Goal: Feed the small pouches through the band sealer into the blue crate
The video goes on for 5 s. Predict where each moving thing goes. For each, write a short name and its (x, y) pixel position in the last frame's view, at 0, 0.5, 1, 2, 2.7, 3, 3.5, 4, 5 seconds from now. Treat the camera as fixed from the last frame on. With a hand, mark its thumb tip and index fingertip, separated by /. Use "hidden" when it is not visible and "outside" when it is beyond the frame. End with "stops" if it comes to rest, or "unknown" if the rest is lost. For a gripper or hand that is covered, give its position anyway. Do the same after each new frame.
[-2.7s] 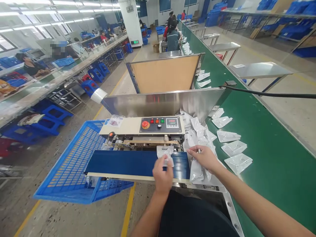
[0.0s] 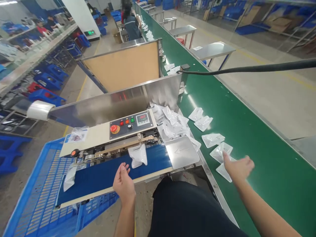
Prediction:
small white pouch: (225, 171) (226, 167) (226, 162) (175, 159) (170, 169) (178, 166) (172, 154) (158, 156) (137, 154)
small white pouch: (221, 152) (222, 155) (223, 158) (167, 158) (143, 172) (151, 166) (137, 159) (91, 183) (91, 183)
small white pouch: (212, 140) (212, 140) (218, 150) (159, 151) (123, 164) (123, 164) (123, 164) (123, 164) hidden
small white pouch: (203, 123) (203, 123) (203, 123) (203, 123) (203, 123) (203, 123) (203, 123) (203, 123) (237, 185)
left hand: (124, 164)/(124, 162) (134, 160)/(135, 159) (132, 174)/(133, 171) (153, 144)/(156, 154) (158, 156)/(161, 153) (160, 150)/(164, 154) (143, 146)/(147, 148) (156, 157)/(162, 158) (122, 162)/(122, 158)

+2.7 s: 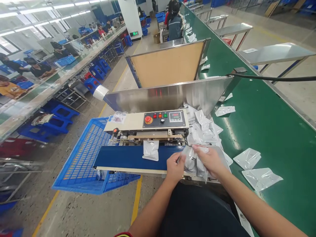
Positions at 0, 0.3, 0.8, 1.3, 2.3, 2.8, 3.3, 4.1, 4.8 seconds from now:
small white pouch: (202, 170) (210, 170) (202, 157) (188, 154) (162, 146) (162, 146) (162, 146) (162, 146) hidden
small white pouch: (189, 159) (196, 157) (177, 148) (154, 151) (154, 151) (154, 151) hidden hidden hidden
small white pouch: (262, 179) (262, 179) (262, 179) (262, 179) (286, 226) (289, 228) (266, 183) (218, 160) (212, 160)
small white pouch: (247, 159) (247, 159) (247, 159) (247, 159) (247, 159) outside (271, 171) (194, 150) (161, 149)
left hand: (186, 154)/(187, 152) (188, 149)/(190, 154) (170, 141)/(172, 144) (184, 154)/(189, 158) (149, 148)/(148, 146) (182, 150)/(182, 149) (216, 166)/(210, 156) (187, 143)/(188, 152) (185, 155)/(185, 152)
right hand: (192, 145)/(190, 146) (197, 151)/(199, 151) (184, 144)/(188, 144) (191, 148)/(187, 144) (278, 190)/(281, 192) (290, 208)/(287, 215) (244, 159)/(248, 165) (199, 146)/(206, 149) unknown

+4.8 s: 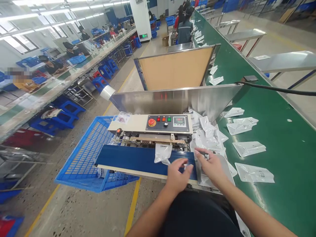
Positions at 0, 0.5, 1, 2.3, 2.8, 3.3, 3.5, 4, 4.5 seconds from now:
small white pouch: (216, 171) (211, 171) (199, 172) (120, 144) (120, 144) (120, 144) (120, 144) hidden hidden
small white pouch: (254, 174) (254, 174) (254, 174) hidden hidden (259, 174) (266, 168) (243, 183) (223, 183)
small white pouch: (249, 148) (249, 148) (249, 148) (249, 148) (256, 157) (262, 165) (272, 154) (238, 175) (214, 179)
small white pouch: (238, 128) (238, 128) (238, 128) (238, 128) (238, 128) (269, 151) (281, 142) (225, 161) (196, 159)
left hand: (187, 162)/(188, 159) (198, 157)/(200, 163) (189, 157)/(187, 166) (146, 154)/(146, 152) (146, 163)/(145, 162) (153, 165)/(152, 164) (181, 162)/(179, 159) (209, 161)/(213, 160) (190, 149)/(184, 159)

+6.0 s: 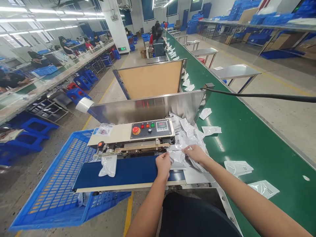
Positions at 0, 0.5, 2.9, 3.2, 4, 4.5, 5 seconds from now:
small white pouch: (197, 161) (181, 164) (126, 165) (126, 165) hidden hidden hidden
small white pouch: (177, 157) (150, 160) hidden hidden hidden hidden hidden
small white pouch: (264, 189) (264, 189) hidden (225, 163) (206, 170) (190, 168) (200, 169)
small white pouch: (238, 168) (238, 168) hidden (221, 155) (187, 163) (160, 161) (137, 163)
left hand: (170, 149)/(171, 153) (177, 168)/(176, 162) (138, 180)/(138, 177) (135, 186)/(136, 183) (179, 151)/(180, 162) (154, 153)/(156, 158) (185, 162)/(184, 155)

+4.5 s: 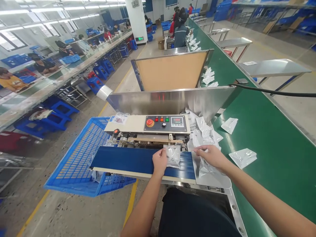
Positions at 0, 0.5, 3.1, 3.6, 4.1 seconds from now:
small white pouch: (206, 168) (219, 171) (170, 154) (147, 150) (147, 150)
small white pouch: (172, 155) (148, 153) hidden hidden hidden
small white pouch: (243, 158) (243, 158) (243, 158) (263, 197) hidden
left hand: (165, 147)/(167, 152) (199, 161)/(199, 154) (163, 147)/(163, 148) (142, 157)/(140, 154) (150, 173)/(149, 172)
right hand: (195, 149)/(196, 154) (202, 146)/(200, 147) (219, 159)/(217, 163) (263, 186)/(268, 186) unknown

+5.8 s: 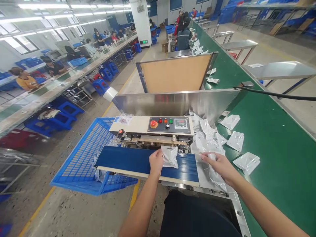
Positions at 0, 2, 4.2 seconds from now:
small white pouch: (216, 174) (148, 151) hidden
small white pouch: (246, 163) hidden (196, 161)
small white pouch: (236, 140) hidden (152, 153)
left hand: (162, 148)/(162, 150) (145, 165)/(144, 163) (193, 159)/(196, 159)

